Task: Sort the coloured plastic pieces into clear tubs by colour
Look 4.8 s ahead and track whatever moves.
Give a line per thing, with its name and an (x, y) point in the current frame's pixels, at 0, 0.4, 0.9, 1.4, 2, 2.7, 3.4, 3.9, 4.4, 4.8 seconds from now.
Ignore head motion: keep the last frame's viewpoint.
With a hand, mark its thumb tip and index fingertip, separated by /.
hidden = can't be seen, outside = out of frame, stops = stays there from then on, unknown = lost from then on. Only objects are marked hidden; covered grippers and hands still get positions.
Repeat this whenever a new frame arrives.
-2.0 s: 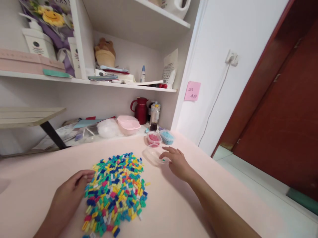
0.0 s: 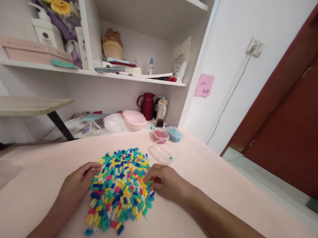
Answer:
small green plastic piece: hidden hidden hidden hidden hidden hidden hidden (147, 182) (147, 167) (150, 166)
right hand: (155, 187)/(145, 184) (153, 185)/(146, 184) (157, 163)/(154, 164) (176, 143)/(172, 142) (173, 146)/(170, 145) (175, 145)/(172, 138) (151, 177)/(145, 176) (152, 184)/(147, 182) (149, 166)/(148, 171) (150, 163)/(151, 168)

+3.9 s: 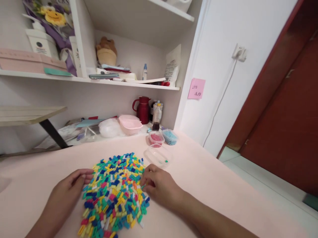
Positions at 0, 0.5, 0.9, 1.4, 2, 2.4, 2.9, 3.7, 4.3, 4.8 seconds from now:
small green plastic piece: (143, 187) (142, 172) (144, 171) (163, 149) (164, 161) stops
right hand: (147, 189)/(142, 187) (143, 171)/(143, 175) (144, 167)/(146, 172) (165, 151)/(164, 150) (169, 150)/(168, 147) (147, 206)/(142, 198) (152, 193)/(140, 195) (149, 202)/(142, 196) (151, 174)/(148, 174) (167, 152)/(164, 145)

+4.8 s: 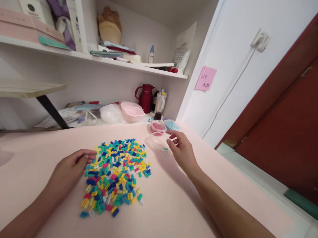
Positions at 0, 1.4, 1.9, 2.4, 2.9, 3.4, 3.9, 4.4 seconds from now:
small green plastic piece: hidden hidden (143, 168) (144, 163) (145, 159) (145, 158) (144, 159) (156, 147)
right hand: (169, 140)/(166, 133) (152, 180)/(142, 176) (145, 170)/(144, 172) (143, 163)/(145, 167) (144, 157)/(146, 162) (145, 155)/(146, 160) (144, 159)/(146, 159) (158, 148)/(156, 148)

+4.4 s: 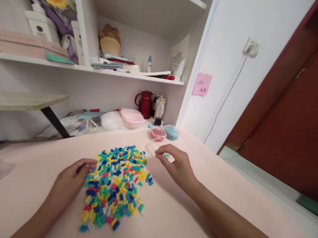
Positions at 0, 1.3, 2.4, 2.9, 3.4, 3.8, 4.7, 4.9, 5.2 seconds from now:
right hand: (158, 156)/(156, 155) (142, 194)/(137, 187) (170, 146)/(166, 138) (135, 227)/(127, 190) (150, 177)/(143, 176) (145, 191)/(139, 184) (143, 178)/(136, 175) outside/(114, 236) (142, 179)/(136, 182)

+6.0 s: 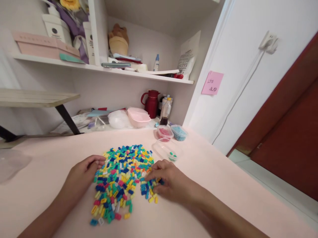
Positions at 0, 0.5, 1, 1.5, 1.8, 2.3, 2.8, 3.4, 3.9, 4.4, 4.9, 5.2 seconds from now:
small green plastic piece: hidden hidden hidden hidden (149, 183) (162, 157) (166, 156) (171, 155) hidden hidden hidden hidden
small green plastic piece: hidden hidden hidden hidden hidden (161, 193) (161, 193) (150, 189) (174, 158) hidden hidden hidden
right hand: (157, 189)/(145, 181) (157, 184)/(145, 177) (158, 180)/(148, 180) (155, 185)/(147, 186) (155, 187)/(150, 187) (166, 159)/(163, 157) (164, 164)/(157, 161) (154, 189)/(148, 191) (181, 145)/(175, 140) (141, 203)/(129, 191) (147, 185)/(140, 187) (135, 216)/(128, 204)

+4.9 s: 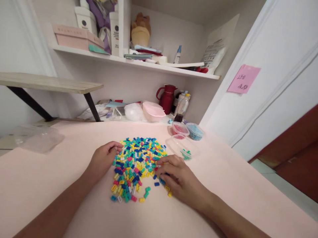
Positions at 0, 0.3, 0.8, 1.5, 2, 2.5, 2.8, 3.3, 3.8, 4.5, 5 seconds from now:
small green plastic piece: (148, 189) (148, 189) (148, 189) (152, 195) (188, 155) hidden hidden hidden hidden hidden hidden
right hand: (162, 176)/(156, 177) (151, 201)/(144, 189) (157, 193)/(149, 186) (152, 197)/(151, 198) (194, 144)/(192, 136) (156, 202)/(141, 187) outside/(124, 213) (165, 170)/(156, 166) (166, 170)/(157, 168) (161, 176)/(155, 177) (157, 201)/(154, 191)

